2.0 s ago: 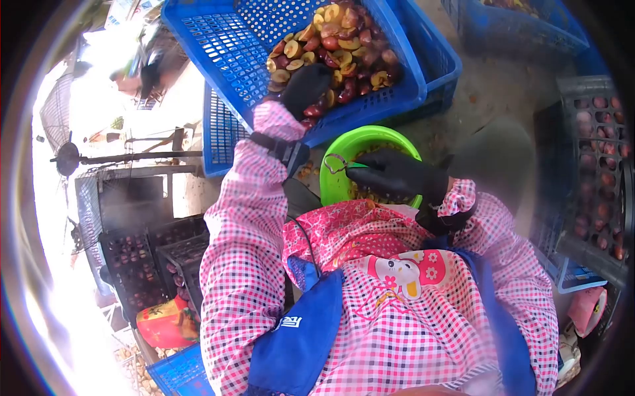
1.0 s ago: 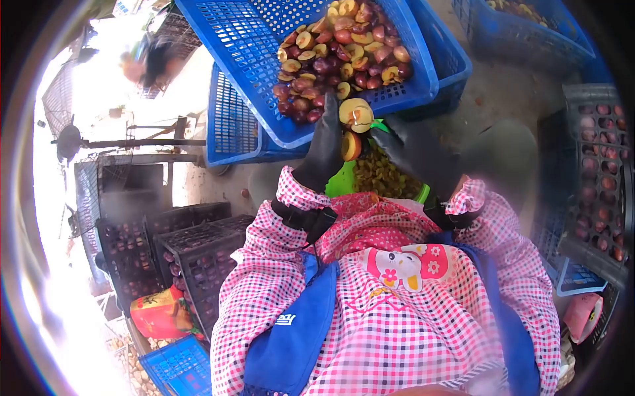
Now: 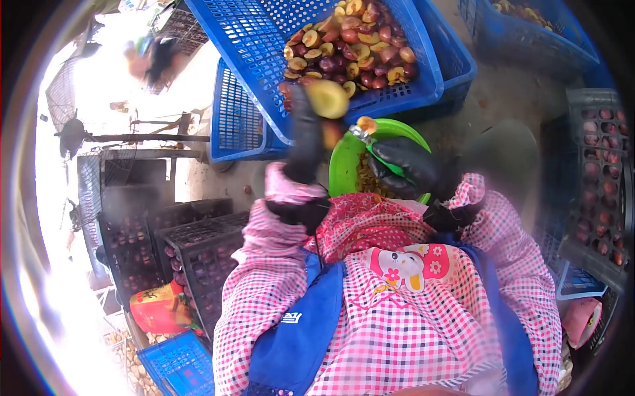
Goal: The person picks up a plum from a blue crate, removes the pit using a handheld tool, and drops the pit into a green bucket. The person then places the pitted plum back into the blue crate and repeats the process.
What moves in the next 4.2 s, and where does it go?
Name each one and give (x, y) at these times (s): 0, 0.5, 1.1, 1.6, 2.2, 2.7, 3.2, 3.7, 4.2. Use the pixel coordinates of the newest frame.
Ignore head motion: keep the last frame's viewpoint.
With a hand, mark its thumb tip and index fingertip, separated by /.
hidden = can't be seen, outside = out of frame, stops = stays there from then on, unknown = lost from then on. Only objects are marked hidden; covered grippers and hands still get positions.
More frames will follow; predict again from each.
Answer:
green-handled pitting tool: (373, 147) (364, 148) (374, 124) (371, 131) (374, 143) (363, 160) (387, 108) (429, 85) (399, 96)
plum half: hidden hidden (353, 106) (351, 119) (361, 122) hidden hidden hidden hidden
left hand: (286, 87)/(324, 87) (328, 96)/(329, 83) (341, 96)/(358, 88) (318, 94)/(359, 108) (319, 86)/(373, 114) (338, 67)/(339, 68) (353, 91)/(352, 81) (383, 73)/(377, 65) (363, 77)/(374, 68)
right hand: (377, 149)/(375, 174) (365, 162)/(362, 152) (372, 136)/(375, 139) (368, 141)/(378, 142) (370, 142)/(372, 164) (364, 172)/(367, 175) (382, 119)/(386, 123) (424, 92)/(418, 96) (398, 104)/(400, 108)

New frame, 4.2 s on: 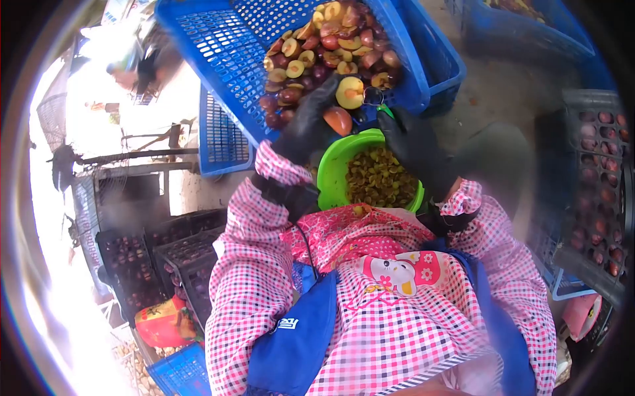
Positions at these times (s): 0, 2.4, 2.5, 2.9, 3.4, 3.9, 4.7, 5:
green-handled pitting tool: (383, 108) (377, 106) (369, 113) (366, 125) (363, 156) (366, 131) (368, 124) (369, 125)
plum half: hidden (336, 79) (337, 97) (353, 113) (340, 85) hidden hidden hidden
left hand: (344, 92)/(356, 80) (334, 82)/(342, 71) (344, 104)/(346, 85) (327, 91)/(363, 107) (323, 72)/(349, 70) (347, 77)/(344, 67) (331, 92)/(361, 113) (327, 92)/(361, 113)
right hand: (382, 117)/(385, 119) (374, 115)/(375, 126) (369, 121)/(373, 126) (362, 136)/(368, 138) (367, 155)/(368, 186) (360, 148)/(358, 144) (365, 135)/(375, 134) (365, 137)/(372, 135)

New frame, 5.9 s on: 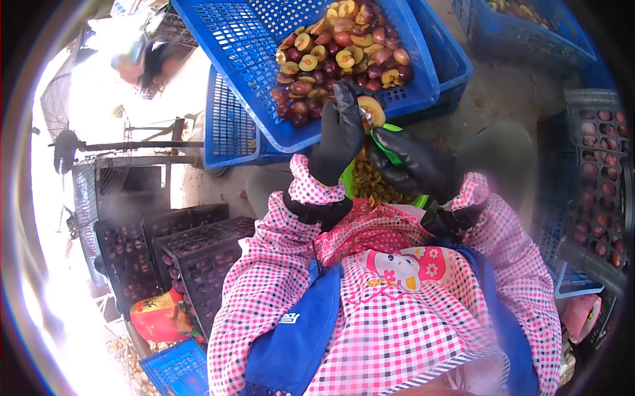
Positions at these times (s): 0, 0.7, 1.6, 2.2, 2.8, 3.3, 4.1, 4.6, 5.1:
green-handled pitting tool: (378, 139) (361, 145) (386, 110) (383, 132) (375, 128) (405, 91) (376, 129) (376, 139) (379, 127)
pair of plum halves: hidden hidden hidden hidden hidden (380, 104) (359, 131) (366, 121) (214, 108)
left hand: (344, 84)/(378, 111) (312, 55)/(295, 42) (346, 78)/(377, 92) (349, 72)/(383, 94) (371, 66)/(358, 53) (397, 120)/(385, 79) (336, 98)/(365, 112) (343, 95)/(374, 108) (204, 92)/(220, 97)
right hand: (378, 133)/(375, 163) (362, 162)/(357, 161) (386, 118)/(390, 125) (382, 129)/(386, 152) (380, 137)/(376, 159) (398, 100)/(394, 108) (374, 140)/(387, 142) (378, 137)/(380, 165) (374, 142)/(371, 158)

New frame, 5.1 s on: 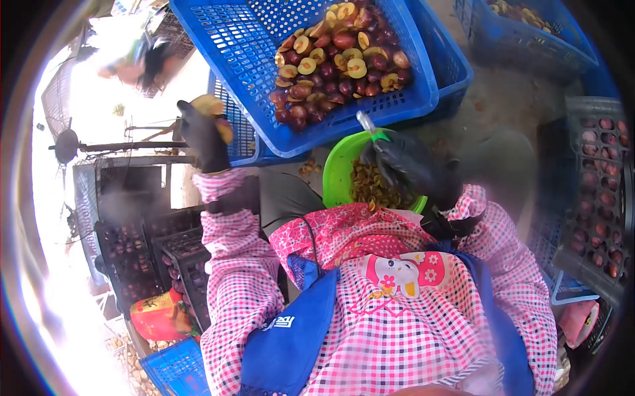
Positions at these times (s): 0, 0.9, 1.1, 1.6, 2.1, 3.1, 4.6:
green-handled pitting tool: (377, 135) (358, 162) (371, 143) (385, 111) (373, 128) (358, 156) (376, 134)
plum half: hidden hidden hidden (360, 98) (361, 114) hidden hidden
left hand: (202, 97)/(219, 102) (259, 66)/(242, 54) (354, 65)/(351, 48) (359, 80)/(364, 78) (340, 87)/(369, 97) (301, 44)/(298, 49) (338, 88)/(376, 103)
right hand: (371, 150)/(369, 165) (353, 182)/(353, 157) (364, 162)/(364, 136) (385, 125)/(390, 124) (371, 139)/(378, 139) (359, 169)/(355, 168) (375, 142)/(373, 160)

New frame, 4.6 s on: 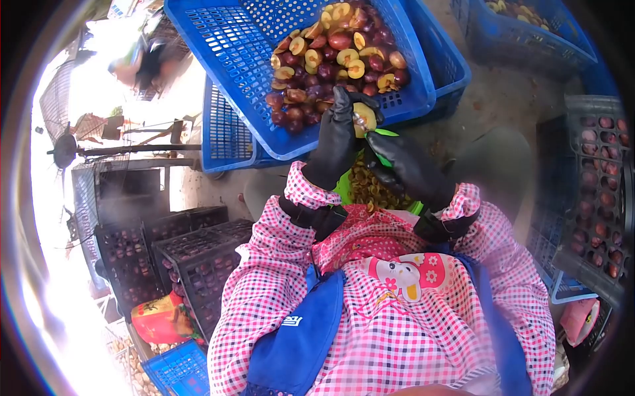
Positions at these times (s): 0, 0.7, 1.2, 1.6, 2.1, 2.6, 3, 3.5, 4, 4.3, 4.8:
green-handled pitting tool: (373, 136) (359, 161) (362, 164) (372, 163) (381, 118) (376, 131) (377, 149) (371, 144) (406, 112) (413, 93) (385, 117)
plum half: hidden hidden hidden hidden (361, 104) (364, 119) (362, 102) hidden hidden hidden hidden
left hand: (334, 90)/(373, 105) (353, 92)/(351, 83) (222, 76)/(201, 65) (357, 71)/(357, 61) (338, 79)/(372, 99) (337, 87)/(373, 106) (316, 70)/(369, 83) (351, 66)/(348, 50) (353, 52)/(340, 46) (363, 61)/(356, 49) (344, 82)/(376, 91)
right hand: (371, 144)/(371, 161) (355, 175)/(353, 169) (362, 181)/(366, 162) (373, 174)/(382, 163) (379, 129)/(388, 132) (372, 140)/(379, 142) (381, 145)/(379, 178) (373, 152)/(365, 160) (405, 120)/(396, 141) (416, 101)/(401, 120) (384, 127)/(389, 126)

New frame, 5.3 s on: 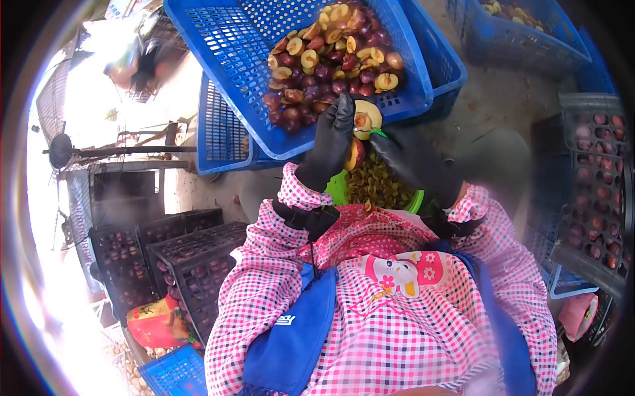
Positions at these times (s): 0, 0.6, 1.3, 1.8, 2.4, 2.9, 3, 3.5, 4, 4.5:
green-handled pitting tool: (376, 132) (361, 156) (397, 115) (383, 122) (378, 138) (357, 162) (360, 154) (407, 94) (370, 133) (366, 137)
pair of plum halves: (363, 127) (311, 113) hidden hidden hidden hidden hidden hidden hidden hidden
pair of plum halves: hidden hidden hidden hidden hidden hidden hidden (367, 112) (350, 133) (351, 134)
left hand: (341, 95)/(368, 106) (288, 90)/(303, 104) (387, 88)/(386, 71) (344, 86)/(374, 106) (343, 85)/(382, 113) (309, 51)/(299, 51) (317, 58)/(309, 51) (368, 102)/(364, 92) (326, 112)/(358, 121) (330, 107)/(357, 115)
right hand: (374, 139)/(378, 146) (365, 166)/(365, 181) (395, 125)/(387, 139) (380, 135)/(388, 136) (378, 136)/(381, 161) (361, 175)/(358, 189) (362, 168)/(359, 181) (396, 100)/(397, 106) (368, 142)/(375, 137) (362, 149)/(370, 146)

